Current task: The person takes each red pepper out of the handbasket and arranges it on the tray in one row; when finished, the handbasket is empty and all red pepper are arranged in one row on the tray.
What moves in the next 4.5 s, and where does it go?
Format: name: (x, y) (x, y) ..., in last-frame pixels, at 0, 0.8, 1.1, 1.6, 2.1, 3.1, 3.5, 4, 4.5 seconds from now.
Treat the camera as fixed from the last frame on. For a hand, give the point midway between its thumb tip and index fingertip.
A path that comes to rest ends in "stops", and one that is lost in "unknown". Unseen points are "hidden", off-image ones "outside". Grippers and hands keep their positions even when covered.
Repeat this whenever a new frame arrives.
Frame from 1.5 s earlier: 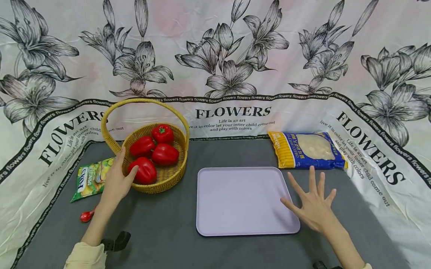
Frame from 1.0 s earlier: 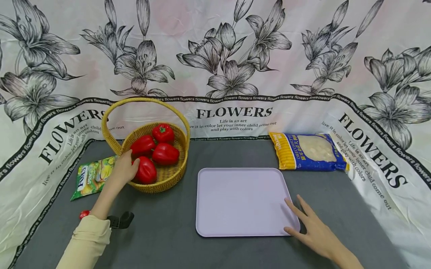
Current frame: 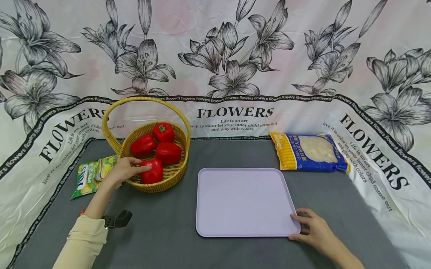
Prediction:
red bell pepper: (152, 172) (156, 171) (157, 171) (157, 171) (155, 171) (157, 165) (167, 164) (190, 166) (212, 169)
left hand: (152, 164) (159, 168) (162, 168) (162, 168) (159, 168) (161, 160) (170, 159) (193, 161) (216, 163)

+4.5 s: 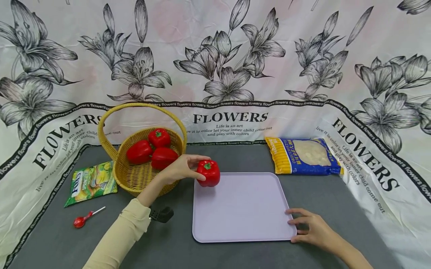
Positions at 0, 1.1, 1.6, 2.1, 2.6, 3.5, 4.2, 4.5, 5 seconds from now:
red bell pepper: (208, 173) (253, 174) (265, 174) (273, 173) stops
left hand: (212, 167) (257, 168) (269, 168) (277, 167) (279, 168) (275, 166) (216, 159) (172, 156) (155, 158)

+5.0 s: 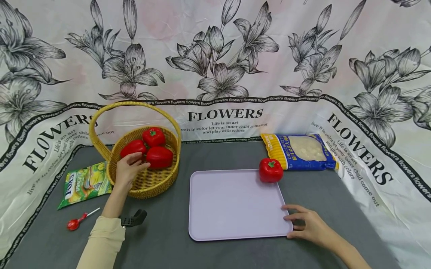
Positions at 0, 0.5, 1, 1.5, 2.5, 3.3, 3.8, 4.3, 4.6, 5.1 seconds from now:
red bell pepper: (160, 158) (163, 156) (164, 155) (164, 160) (158, 161) (156, 161) (168, 160) (187, 161) (199, 163) (218, 165)
left hand: (149, 157) (156, 159) (162, 152) (166, 157) (165, 156) (161, 156) (173, 154) (192, 156) (205, 158) (225, 160)

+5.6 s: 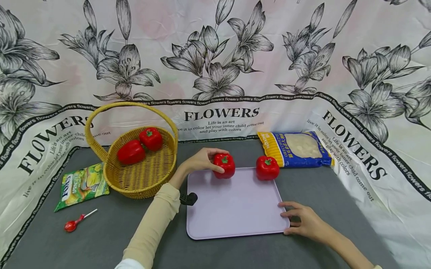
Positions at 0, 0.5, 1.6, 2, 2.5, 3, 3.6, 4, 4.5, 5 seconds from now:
red bell pepper: (224, 166) (231, 167) (245, 168) stops
red bell pepper: (131, 152) (131, 152) (131, 152) (131, 152) (131, 152) (131, 152) (133, 149) (134, 151) (131, 155) (144, 155)
left hand: (230, 162) (237, 162) (251, 163) (250, 163) (228, 161) (176, 156) (144, 143) (144, 146) (138, 147) (140, 147)

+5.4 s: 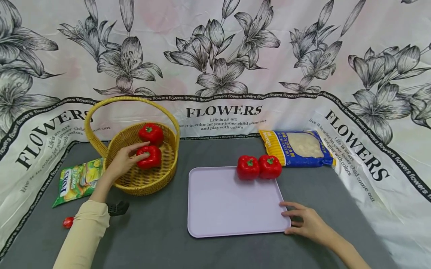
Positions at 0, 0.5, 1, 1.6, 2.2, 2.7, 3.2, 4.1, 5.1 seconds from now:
red bell pepper: (149, 157) (149, 155) (148, 157) (141, 156) (151, 156) (170, 158) (198, 161) (220, 166) (227, 167)
left hand: (153, 149) (155, 151) (154, 150) (149, 149) (158, 149) (177, 151) (206, 155) (229, 161) (226, 163)

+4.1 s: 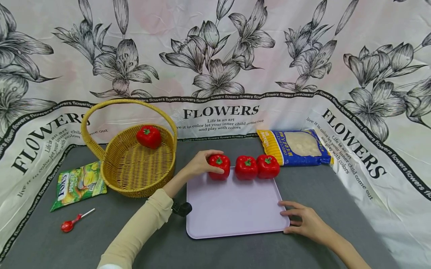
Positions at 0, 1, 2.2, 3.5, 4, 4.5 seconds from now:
red bell pepper: (149, 137) (149, 137) (148, 137) (161, 149) (161, 154) (146, 159)
left hand: (227, 161) (223, 163) (148, 133) (161, 146) (164, 151) (149, 154)

